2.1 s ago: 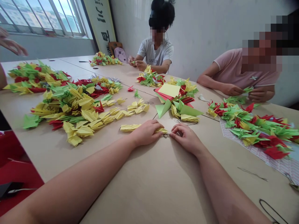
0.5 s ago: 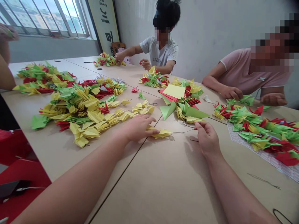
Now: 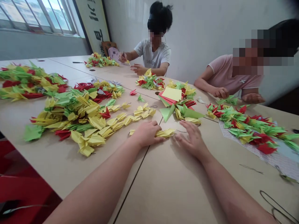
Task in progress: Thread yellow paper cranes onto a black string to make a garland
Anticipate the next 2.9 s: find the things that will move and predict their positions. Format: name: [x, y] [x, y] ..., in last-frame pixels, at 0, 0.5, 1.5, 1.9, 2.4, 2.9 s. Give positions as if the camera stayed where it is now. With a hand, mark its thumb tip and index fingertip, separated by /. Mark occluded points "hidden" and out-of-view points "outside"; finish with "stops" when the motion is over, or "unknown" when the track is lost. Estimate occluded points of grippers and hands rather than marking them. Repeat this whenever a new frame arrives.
tightly packed string of yellow paper cranes: [154, 133] [169, 142] [175, 162] [176, 162] [171, 155] [164, 146]
left hand: [167, 139]/[162, 130] [176, 150]/[178, 141] [189, 184]/[194, 177] [180, 181]/[188, 160] [203, 190]/[198, 176] [190, 175]/[188, 166]
right hand: [178, 135]/[180, 123] [182, 152]/[180, 146] [231, 208]/[219, 218] [226, 208]/[225, 215] [223, 202]/[219, 206] [247, 215]/[241, 216]

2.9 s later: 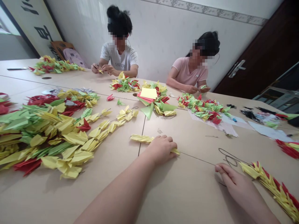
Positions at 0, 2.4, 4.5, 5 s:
tightly packed string of yellow paper cranes: [153, 142] [248, 178] hidden hidden
left hand: [178, 156]/[176, 151] [163, 134]/[162, 136] stops
right hand: [217, 168]/[215, 171] [276, 175]/[279, 179] unknown

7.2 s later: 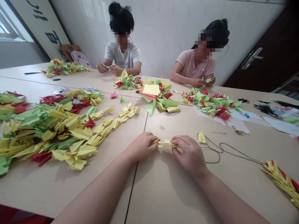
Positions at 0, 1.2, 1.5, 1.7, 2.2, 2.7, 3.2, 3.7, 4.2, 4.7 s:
tightly packed string of yellow paper cranes: [164, 144] [161, 146] [162, 147] [161, 147] [160, 149] [155, 147] [149, 145] [149, 145] [151, 148] [160, 149]
left hand: [157, 143]/[161, 143] [162, 152]/[163, 144] [168, 153]/[165, 145] [166, 153]/[163, 147] [170, 158]/[167, 146] [172, 156]/[169, 148] [166, 151]/[164, 147] [166, 152]/[164, 146] [144, 155]/[147, 139] [151, 157]/[154, 139]
right hand: [176, 145]/[171, 144] [170, 148]/[164, 147] [169, 150]/[162, 146] [168, 154]/[162, 146] [172, 154]/[169, 150] [178, 150]/[177, 153] [184, 148]/[185, 153] [177, 151]/[175, 137] [168, 157]/[164, 146] [174, 156]/[170, 145]

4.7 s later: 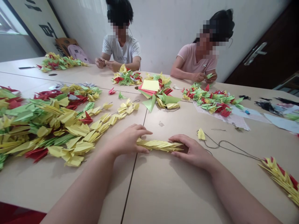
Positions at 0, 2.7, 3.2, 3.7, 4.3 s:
tightly packed string of yellow paper cranes: [159, 146] [268, 175] stops
loosely spaced string of yellow paper cranes: [103, 126] [103, 126] [103, 126] [100, 127] [104, 132]
right hand: [172, 152]/[168, 141] [94, 176]/[91, 165] [125, 128]/[123, 120] [132, 117]/[133, 115] [145, 134]/[143, 133]

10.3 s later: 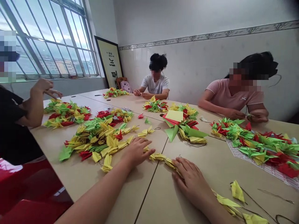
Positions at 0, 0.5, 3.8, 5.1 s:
loosely spaced string of yellow paper cranes: [175, 167] [182, 172] [197, 187] [183, 173]
left hand: [154, 150]/[153, 143] [152, 156]/[154, 151] [171, 146]/[169, 149] [180, 146]/[174, 146]
right hand: [175, 173]/[172, 161] [197, 168]/[193, 152] [214, 171]/[215, 177] [179, 140]/[182, 144]

